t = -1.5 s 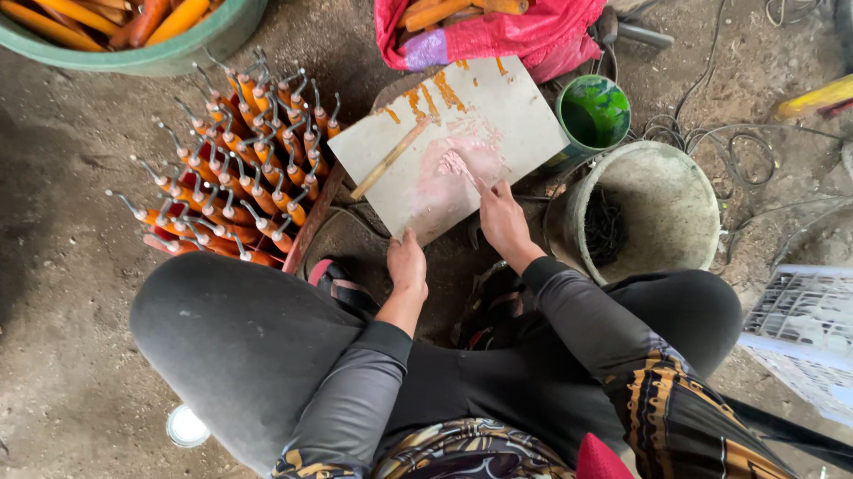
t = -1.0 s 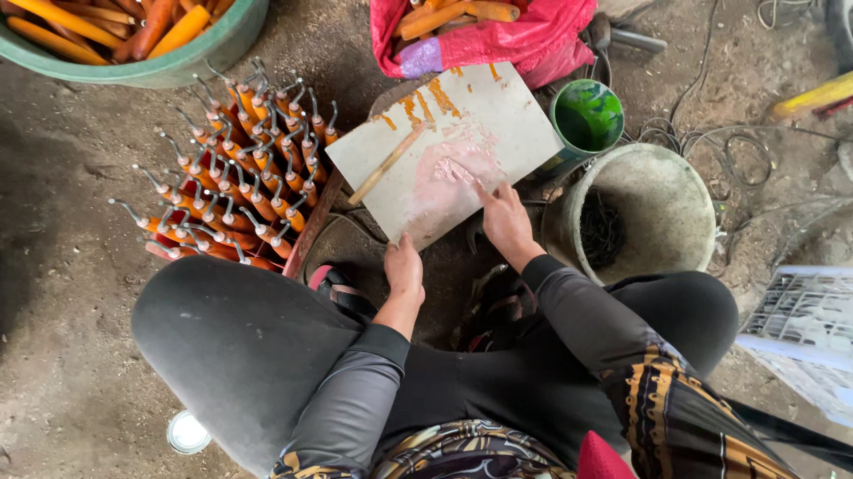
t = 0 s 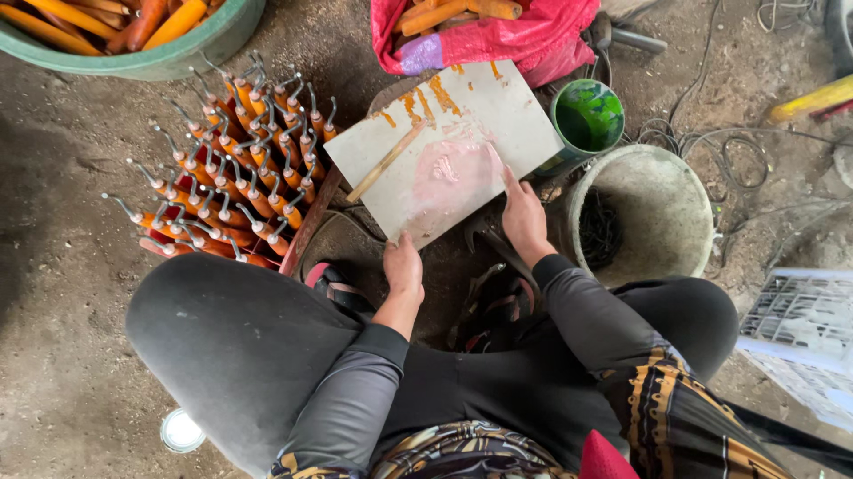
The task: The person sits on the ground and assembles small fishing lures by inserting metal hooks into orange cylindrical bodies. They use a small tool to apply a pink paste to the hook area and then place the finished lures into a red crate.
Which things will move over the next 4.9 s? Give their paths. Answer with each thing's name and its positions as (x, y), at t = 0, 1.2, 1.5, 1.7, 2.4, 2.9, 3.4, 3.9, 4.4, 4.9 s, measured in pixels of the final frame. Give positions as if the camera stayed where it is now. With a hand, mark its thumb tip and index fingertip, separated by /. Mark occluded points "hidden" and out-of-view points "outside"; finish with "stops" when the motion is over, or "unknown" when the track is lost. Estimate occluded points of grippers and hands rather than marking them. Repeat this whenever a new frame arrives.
thin wooden mixing stick: (500, 165) (476, 179) (490, 182) (508, 173) (516, 149) (489, 159) (481, 154) (469, 157) (489, 144) (484, 149)
left hand: (403, 232)/(400, 237) (401, 227)/(396, 230) (401, 227)/(397, 229) (399, 224)/(395, 227) (400, 232)/(400, 231) (402, 230)/(400, 233) (404, 230)/(405, 234) (405, 233)/(400, 237) (401, 234)/(398, 237) (363, 192)/(335, 174)
right hand: (509, 196)/(505, 165) (494, 201)/(489, 177) (499, 208)/(494, 189) (501, 201)/(498, 183) (510, 185)/(507, 158) (492, 188)/(487, 154) (489, 181)/(483, 151) (488, 176)/(475, 152) (504, 165)/(495, 142) (498, 175)/(489, 156)

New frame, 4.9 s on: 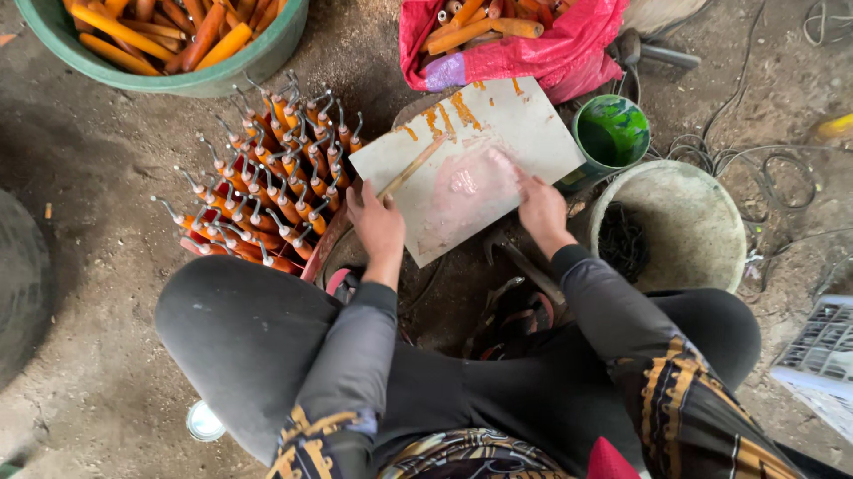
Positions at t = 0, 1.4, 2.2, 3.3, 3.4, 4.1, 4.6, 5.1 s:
wide flat bamboo spatula: (411, 169) (430, 170) (444, 151) (464, 152) (461, 150) (455, 163) (454, 162) (450, 170)
thin wooden mixing stick: (508, 166) (496, 197) (484, 179) (490, 193) (486, 205) (480, 199) (504, 192) (499, 178)
left hand: (388, 200)/(364, 182) (397, 199)/(390, 202) (408, 185)/(400, 185) (423, 187)/(418, 185) (422, 187)/(415, 187) (424, 191)/(417, 193) (423, 195)/(415, 195) (423, 197)/(414, 201)
right hand: (520, 192)/(513, 173) (510, 217)/(495, 196) (500, 208)/(486, 191) (503, 218)/(492, 196) (507, 223)/(490, 196) (504, 219)/(485, 190) (519, 213)/(502, 188) (517, 204)/(501, 182)

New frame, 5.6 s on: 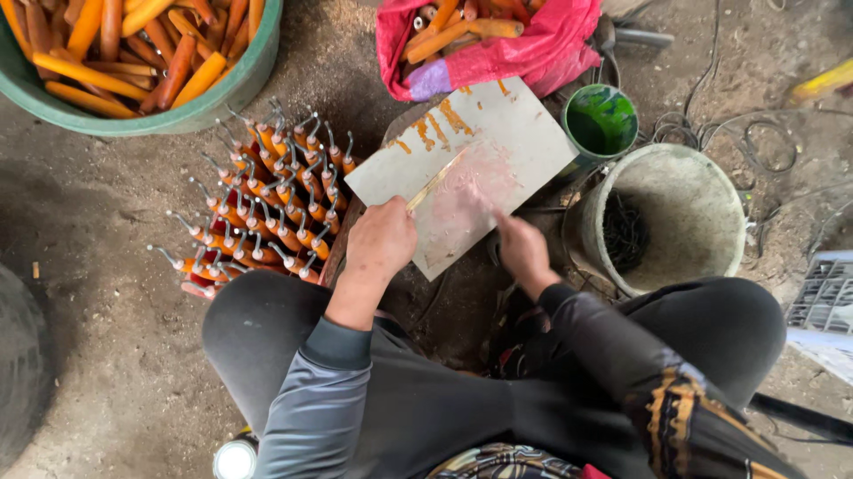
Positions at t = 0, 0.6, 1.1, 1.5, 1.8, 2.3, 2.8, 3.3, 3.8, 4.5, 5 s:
thin wooden mixing stick: (488, 205) (468, 209) (486, 190) (483, 184) (486, 191) (462, 203) (485, 205) (479, 212) (461, 230) (483, 214) (483, 190)
right hand: (498, 226)/(489, 213) (490, 234)/(475, 208) (504, 219)/(482, 193) (501, 220)/(484, 190) (496, 221)/(477, 193) (489, 228)/(473, 204) (495, 227)/(478, 204) (489, 240)/(478, 221) (474, 248)/(467, 230) (493, 229)/(477, 204) (500, 213)/(491, 198)

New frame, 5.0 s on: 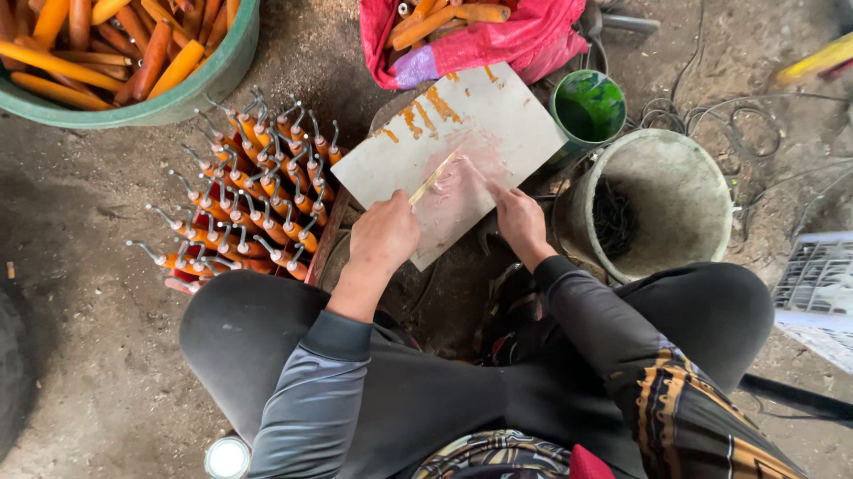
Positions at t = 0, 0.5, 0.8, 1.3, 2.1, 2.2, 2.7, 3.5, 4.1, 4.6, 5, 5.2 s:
wide flat bamboo spatula: (429, 182) (425, 187) (425, 187) (455, 206) (430, 217) (431, 216) (429, 218) (423, 212) (424, 217) (426, 211) stops
thin wooden mixing stick: (481, 178) (480, 187) (467, 194) (449, 203) (466, 203) (468, 200) (460, 214) (464, 216) (460, 215) (463, 208) (463, 200) (447, 221)
left hand: (410, 211)/(401, 212) (409, 216)/(397, 217) (408, 217)/(397, 218) (446, 237)/(441, 236) (423, 237)/(424, 231) (422, 236)/(423, 229) (422, 234)/(422, 226) (411, 235)/(412, 219) (412, 242)/(414, 222) (415, 240)/(416, 222) (413, 236)/(409, 233) (414, 235)/(410, 235)
right hand: (499, 201)/(489, 187) (489, 209)/(482, 193) (478, 214)/(473, 196) (460, 225)/(456, 216) (489, 233)/(481, 217) (493, 230)/(485, 215) (479, 233)/(474, 221) (481, 227)/(479, 225) stops

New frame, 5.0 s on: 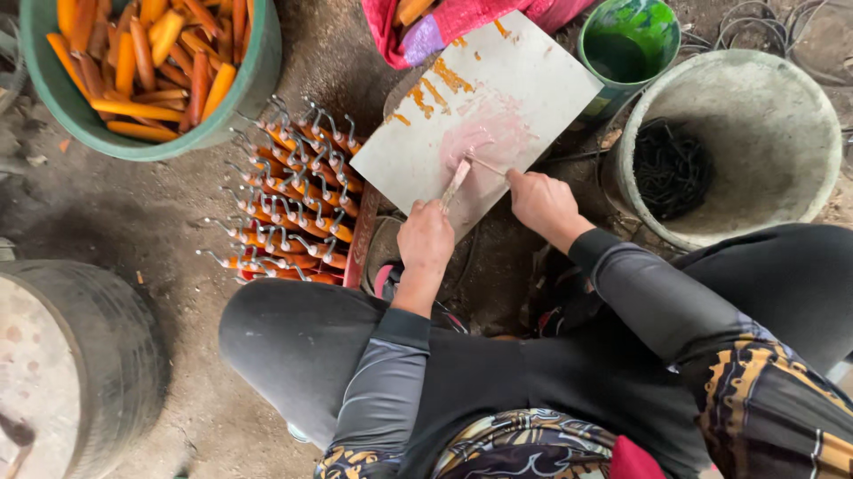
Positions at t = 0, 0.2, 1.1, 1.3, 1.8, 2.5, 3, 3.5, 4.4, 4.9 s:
wide flat bamboo spatula: (453, 186) (455, 182) (456, 193) (454, 184) (456, 189) (457, 186) (455, 198) (455, 194) (469, 198) (474, 206)
thin wooden mixing stick: (492, 168) (478, 192) (497, 173) (493, 185) (500, 175) (496, 166) (493, 184) (480, 198) (495, 202) (487, 195)
left hand: (444, 213)/(440, 211) (444, 212)/(441, 212) (444, 214)/(443, 203) (443, 211)/(443, 200) (447, 211)/(445, 199) (450, 215)/(440, 212) (450, 216)/(444, 216) (450, 216)/(445, 217) (479, 216)/(466, 212) (483, 226)/(467, 212)
right hand: (512, 194)/(512, 192) (510, 199)/(510, 197) (515, 193)/(519, 194) (514, 200)/(515, 200) (514, 190)/(519, 192) (507, 188)/(518, 196) (507, 196)/(519, 204) (507, 204)/(518, 207) (494, 194)/(493, 203) (488, 201)/(486, 210)

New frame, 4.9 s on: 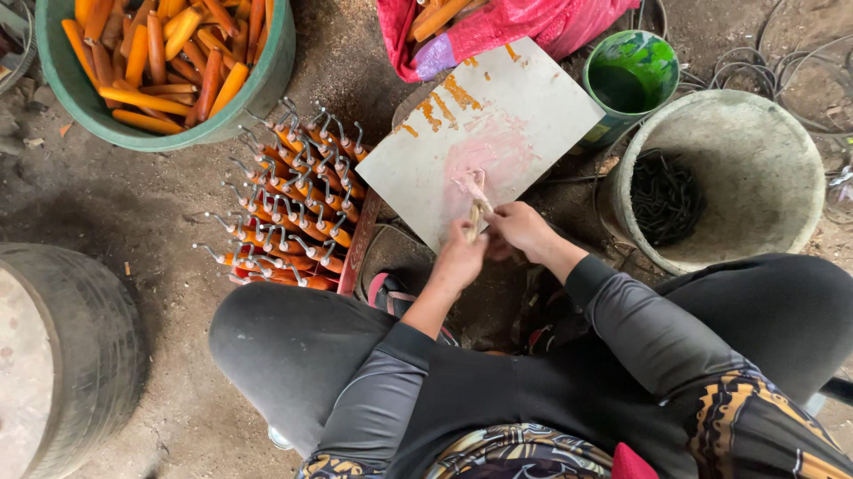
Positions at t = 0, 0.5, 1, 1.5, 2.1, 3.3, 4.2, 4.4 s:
wide flat bamboo spatula: (475, 217) (465, 208) (461, 211) (457, 207) (460, 198) (464, 209) stops
thin wooden mixing stick: (488, 208) (499, 181) (497, 192) (484, 198) (501, 178) (504, 186) (495, 194) (498, 192)
left hand: (482, 237)/(467, 223) (455, 233)/(457, 228) (450, 228)/(453, 221) (450, 227)/(452, 219) (446, 230)/(449, 213) (452, 235)/(447, 231) stops
right hand: (489, 214)/(486, 222) (522, 211)/(513, 194) (518, 216)/(508, 200) (517, 217)/(507, 204) (516, 197)/(519, 198) (518, 196)/(523, 198) (514, 209)/(515, 207) (515, 207)/(516, 206)

